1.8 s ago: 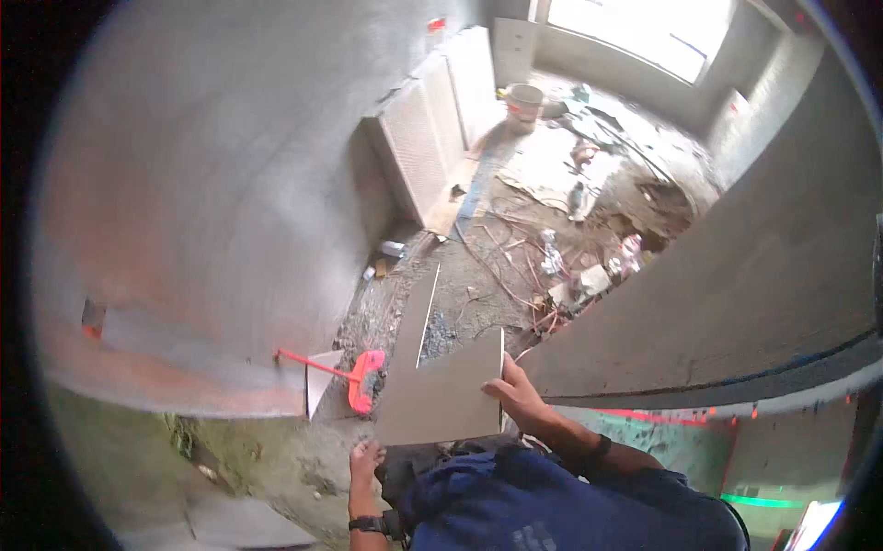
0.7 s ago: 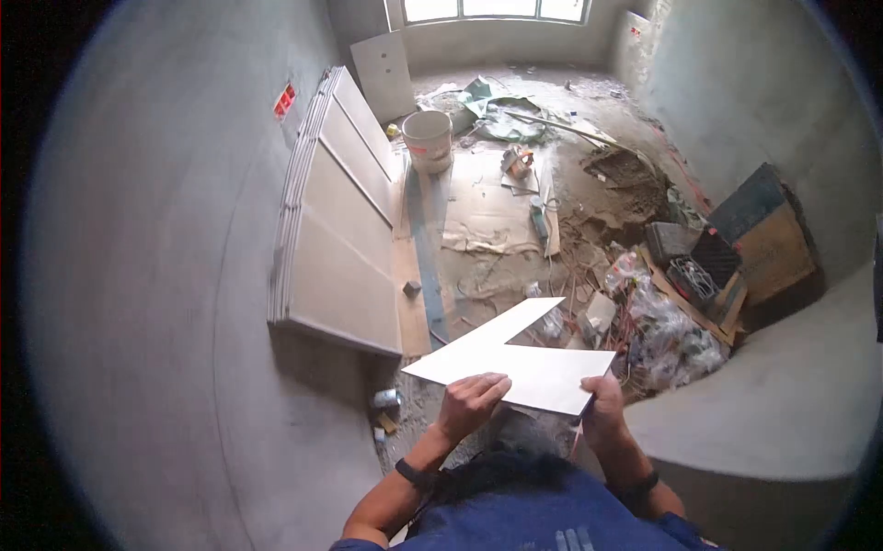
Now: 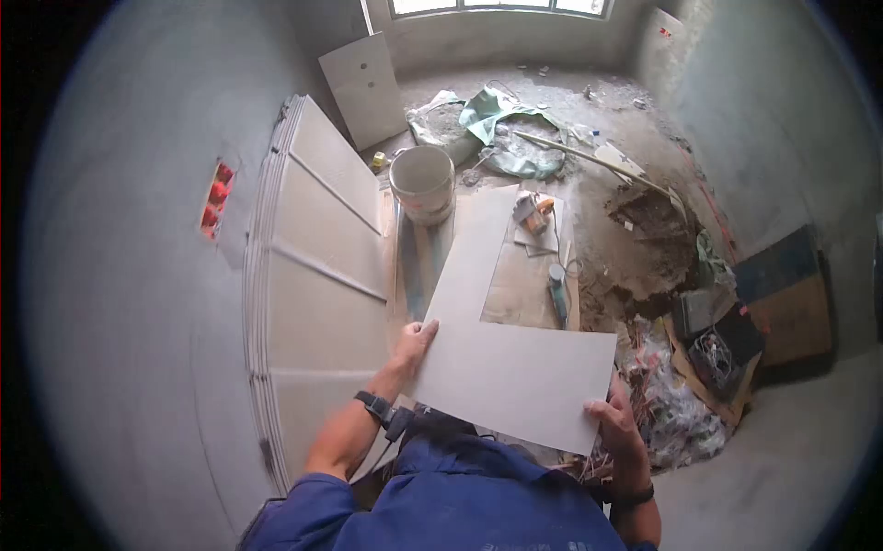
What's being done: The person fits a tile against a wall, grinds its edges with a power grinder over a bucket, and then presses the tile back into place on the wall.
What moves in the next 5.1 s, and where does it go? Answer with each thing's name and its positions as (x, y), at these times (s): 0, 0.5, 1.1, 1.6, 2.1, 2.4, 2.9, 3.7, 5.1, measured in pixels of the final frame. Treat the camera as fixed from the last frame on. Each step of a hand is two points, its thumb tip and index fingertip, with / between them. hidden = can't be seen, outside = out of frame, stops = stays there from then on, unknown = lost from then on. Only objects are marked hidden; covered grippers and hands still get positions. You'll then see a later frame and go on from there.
L-shaped white tile: (466, 335) (422, 192) (424, 177) (426, 183) (430, 165) stops
teal angle grinder: (557, 288) (557, 288) (557, 288) (557, 288) (551, 287) (551, 283) (521, 193) (451, 154) (456, 149)
left hand: (437, 321)/(437, 332) (399, 181)/(392, 197) (413, 168)/(408, 176) (417, 176)/(406, 177) (446, 184)/(446, 182) (489, 218)/(490, 217) (521, 188)/(528, 199) (449, 136)/(442, 143) (459, 144)/(456, 147)
right hand: (591, 403)/(587, 361) (509, 177)/(514, 186) (489, 171)/(489, 182) (507, 183)/(512, 189) (549, 278)/(565, 274) (548, 275)/(556, 263) (529, 155)/(549, 161) (446, 125)/(458, 131) (463, 126)/(478, 143)

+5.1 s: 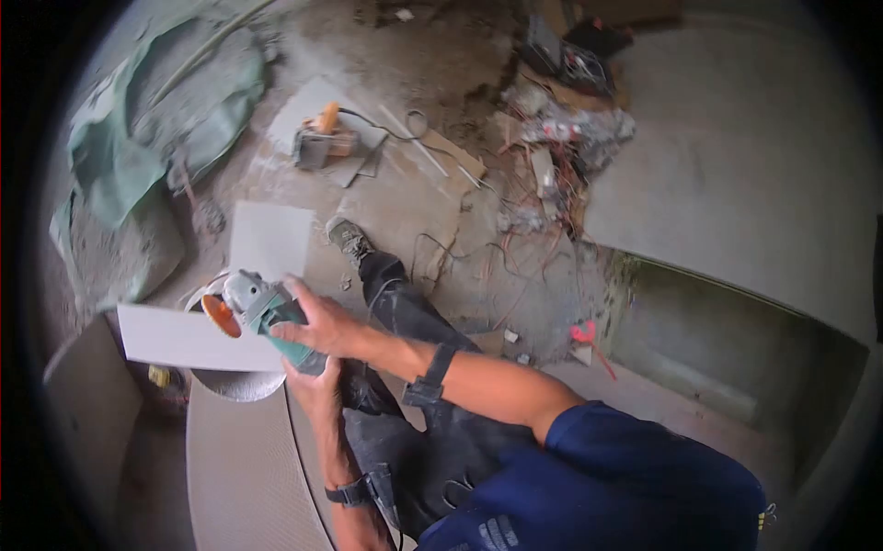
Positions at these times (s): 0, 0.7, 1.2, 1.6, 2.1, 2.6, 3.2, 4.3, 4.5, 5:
teal angle grinder: (280, 324) (498, 227) (380, 362) (352, 386) (335, 408) (362, 384) (384, 355) (373, 364) stops
left hand: (335, 350)/(300, 337) (402, 328)/(395, 325) (334, 396)/(336, 396) (301, 391)/(304, 389) (290, 405)/(293, 402) (338, 399)/(343, 389) (414, 393)/(389, 372) stops
right hand: (274, 336)/(285, 273) (453, 219)/(423, 197) (358, 347)/(345, 319) (348, 356)/(342, 331) (327, 377)/(323, 349) (341, 365)/(330, 327) (365, 341)/(359, 305) (352, 335)/(357, 316) (353, 331)/(351, 310) (362, 337)/(351, 314)

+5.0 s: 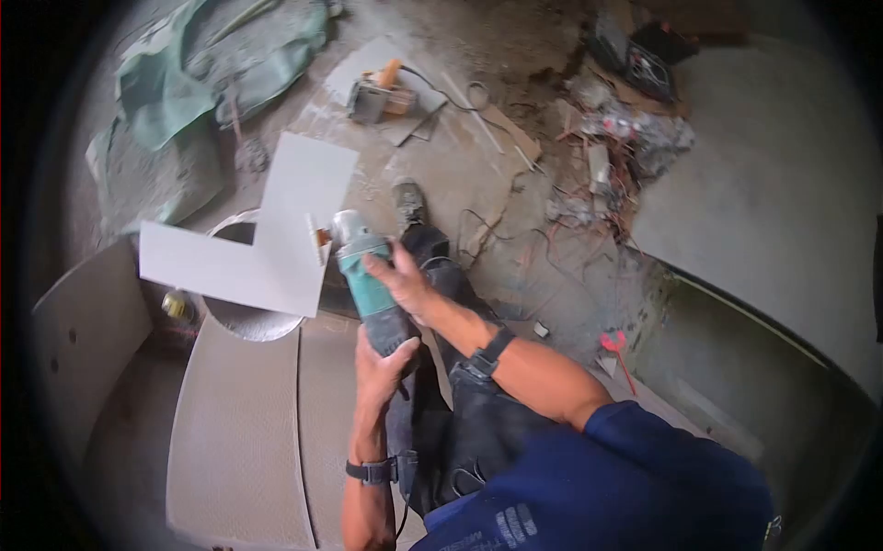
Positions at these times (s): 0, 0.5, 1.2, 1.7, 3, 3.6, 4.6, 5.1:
teal angle grinder: (368, 284) (401, 289) (560, 226) (648, 218) (668, 190) (671, 180) (680, 185) (683, 210)
white power plug with black cord: (541, 331) (541, 331) (541, 331) (555, 327) (568, 257) (552, 181) hidden hidden
left hand: (411, 342)/(389, 321) (431, 345)/(409, 321) (581, 272)/(548, 255) (657, 247)/(635, 232) (663, 206)/(649, 206) (653, 199)/(646, 199) (684, 199)/(672, 190) (678, 220)/(673, 215)
right hand: (365, 256)/(366, 241) (414, 279)/(404, 231) (608, 309)/(604, 309) (609, 318)/(610, 318) (605, 249)/(604, 252) (603, 207)/(599, 208) (600, 203)/(598, 202) (602, 198)/(600, 198)

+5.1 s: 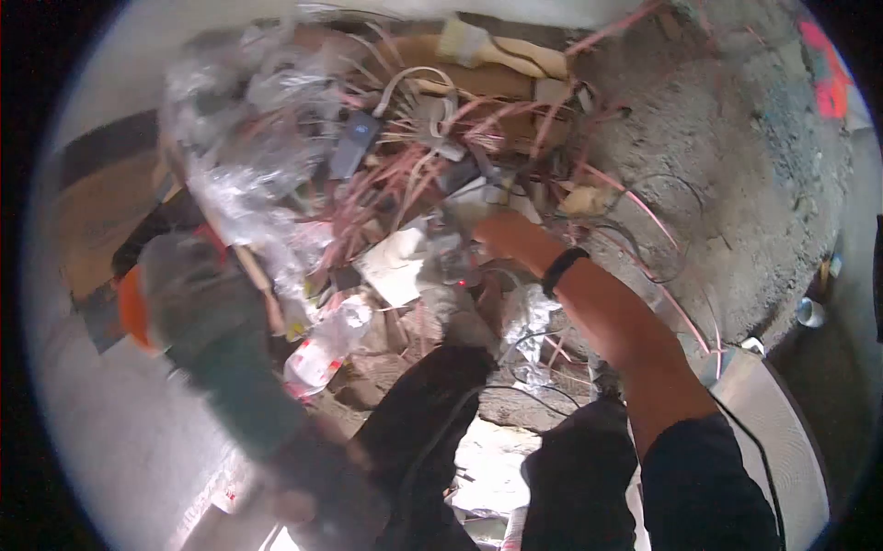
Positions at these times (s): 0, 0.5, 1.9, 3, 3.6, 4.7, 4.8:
teal angle grinder: (241, 386) outside outside outside outside stops
left hand: (334, 474)/(331, 397) outside outside outside outside stops
right hand: (487, 248)/(489, 240) outside outside outside outside stops

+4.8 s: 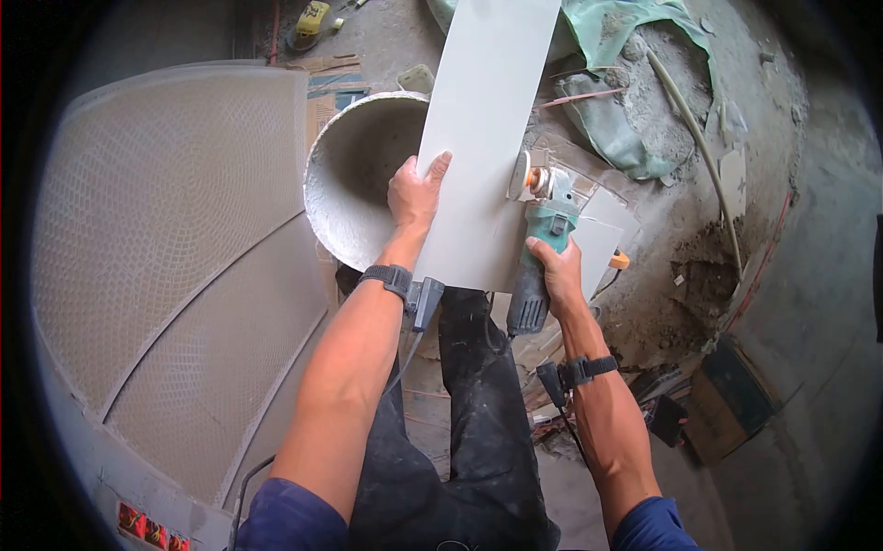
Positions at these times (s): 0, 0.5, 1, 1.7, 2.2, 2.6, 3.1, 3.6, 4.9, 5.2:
teal angle grinder: (544, 247) (543, 248) (543, 250) (541, 253) (542, 253) (543, 250) (548, 234) (563, 205) (599, 117) (601, 103)
left hand: (453, 154)/(431, 173) (453, 157)/(430, 175) (453, 158)/(428, 176) (453, 158)/(426, 181) (454, 161)/(427, 182) (454, 163)/(427, 184) (458, 169)/(428, 182) (459, 177)/(429, 185) (462, 186)/(428, 189) (461, 188)/(429, 190)
right hand: (533, 241)/(538, 230) (532, 243)/(538, 233) (531, 244)/(536, 235) (530, 246)/(533, 240) (533, 244)/(535, 243) (532, 245)/(533, 239) (540, 229)/(540, 224) (553, 196)/(553, 193) (590, 104)/(587, 106) (591, 88)/(590, 92)

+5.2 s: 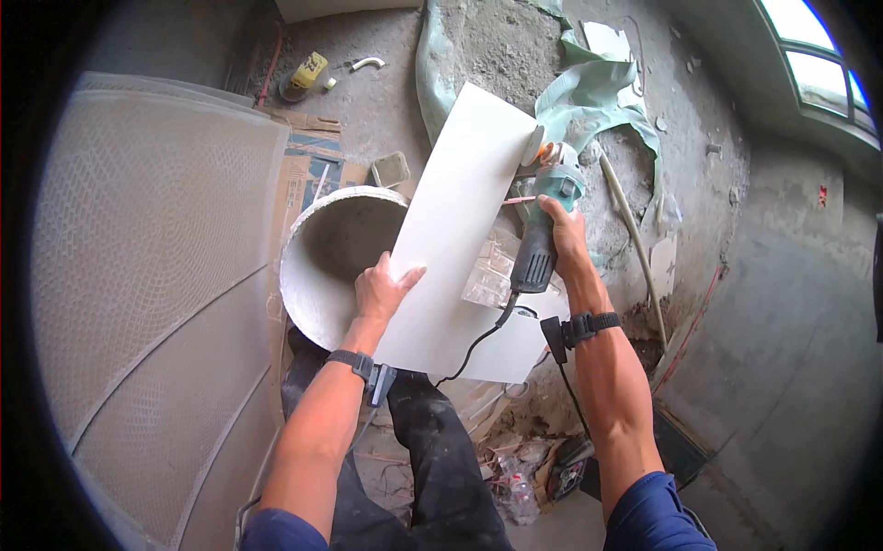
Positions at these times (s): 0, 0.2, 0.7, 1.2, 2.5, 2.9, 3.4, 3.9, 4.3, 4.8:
teal angle grinder: (549, 212) (551, 206) (555, 199) (556, 199) (547, 221) (539, 239) (532, 262) (524, 291) (535, 265) (555, 221)
right hand: (544, 201)/(542, 200) (547, 196)/(544, 198) (548, 191)/(546, 192) (549, 189)/(549, 192) (543, 207)/(542, 207) (535, 227)/(535, 224) (526, 253)/(527, 251) (514, 286)/(517, 281) (526, 258)/(528, 253) (548, 213)/(548, 211)

